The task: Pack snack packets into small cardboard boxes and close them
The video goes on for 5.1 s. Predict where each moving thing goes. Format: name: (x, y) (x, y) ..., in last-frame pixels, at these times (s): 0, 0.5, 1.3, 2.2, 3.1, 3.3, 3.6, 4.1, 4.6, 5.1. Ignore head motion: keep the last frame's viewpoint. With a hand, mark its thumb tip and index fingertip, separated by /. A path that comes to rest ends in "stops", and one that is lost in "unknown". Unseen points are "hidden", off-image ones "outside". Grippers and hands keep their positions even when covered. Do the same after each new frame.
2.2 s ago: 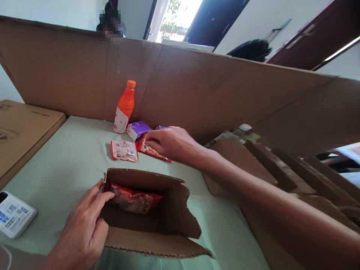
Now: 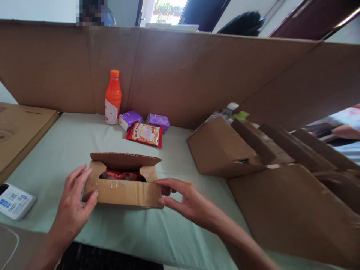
small taped cardboard box: (125, 184) (124, 184) (154, 194) (241, 191) (245, 189) stops
red and yellow snack packet: (145, 134) (145, 134) (145, 134) (145, 134) (145, 134) (141, 140) (137, 146) (136, 153) stops
purple tissue pack: (158, 121) (158, 121) (158, 121) (158, 121) (158, 121) (158, 121) (158, 121) (157, 121) (152, 121) (151, 118)
left hand: (91, 187)/(91, 169) (94, 181)/(101, 179) (126, 182)/(134, 176) (251, 211)/(235, 183) (129, 179)/(133, 178) (131, 181)/(134, 182) (125, 176)/(129, 178) (131, 126)/(130, 118) (124, 124)/(132, 118) (122, 131)/(124, 124)
right hand: (160, 199)/(153, 185) (153, 202)/(148, 172) (179, 225)/(194, 195) (265, 235)/(318, 255) (161, 142)/(162, 142) unknown

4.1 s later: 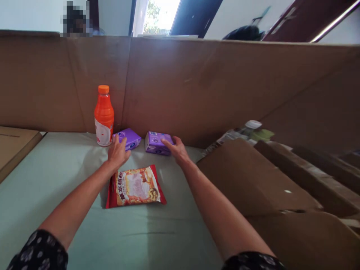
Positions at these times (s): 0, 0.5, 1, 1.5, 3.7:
red and yellow snack packet: (135, 187) (135, 187) (135, 187) (139, 157) (136, 128)
left hand: (127, 151)/(126, 141) (120, 147)/(129, 139) (117, 157)/(119, 148) (120, 162)/(116, 150) unknown
right hand: (161, 139)/(169, 137) (155, 141)/(159, 135) (161, 150)/(161, 149) (147, 155)/(147, 152) outside

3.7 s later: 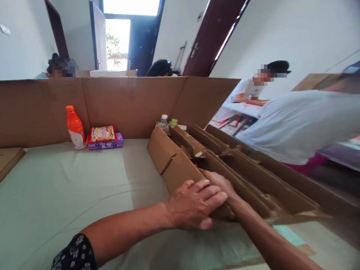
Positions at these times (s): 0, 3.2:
small taped cardboard box: (188, 176) (197, 190)
left hand: (216, 217)/(226, 194) (161, 151)/(166, 152)
right hand: (193, 167)/(199, 176) (175, 149)/(178, 148)

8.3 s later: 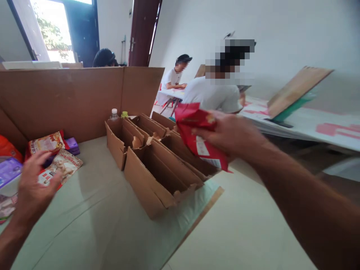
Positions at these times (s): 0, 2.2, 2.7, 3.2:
bright red snack pouch: (201, 135) (60, 182) stops
maroon and white snack pouch: hidden (202, 139) (152, 140) (107, 140)
left hand: (64, 170)/(54, 152) (94, 163)/(98, 152) (80, 206)/(86, 197) (66, 226)/(70, 216)
right hand: (191, 131)/(194, 127) (201, 145)/(204, 148) unknown

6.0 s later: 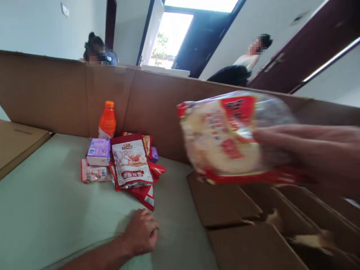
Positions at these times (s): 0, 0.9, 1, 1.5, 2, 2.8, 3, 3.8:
small taped cardboard box: (253, 250) (253, 250) (253, 250) (147, 243) (118, 232) (120, 209) (122, 212) (112, 202)
large rice cracker bag: hidden (122, 151) (122, 151) (122, 151) (122, 151) (122, 151) (122, 151) outside
left hand: (154, 231)/(157, 232) (158, 247)/(161, 237) outside/(167, 261) outside/(86, 231) outside/(68, 230) (88, 228)/(83, 204) (87, 227)/(82, 205) (86, 228)/(80, 204)

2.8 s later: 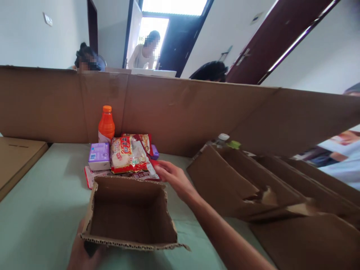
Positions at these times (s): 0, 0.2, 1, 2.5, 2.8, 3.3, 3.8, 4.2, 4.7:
small taped cardboard box: (130, 214) (133, 217) (124, 208) (157, 267) stops
large rice cracker bag: (128, 154) (128, 155) outside outside outside outside (185, 210) (154, 200) (150, 205)
left hand: (104, 239)/(95, 215) (103, 239)/(93, 216) (102, 240)/(91, 216) outside/(119, 264) outside/(97, 267) outside (122, 213)/(99, 168) (118, 203)/(113, 174) (115, 202)/(120, 191)
right hand: (155, 168)/(155, 167) (132, 154)/(136, 158) outside/(236, 254) outside outside outside (207, 198)/(203, 194) (177, 192)/(175, 193) (173, 205)/(171, 197)

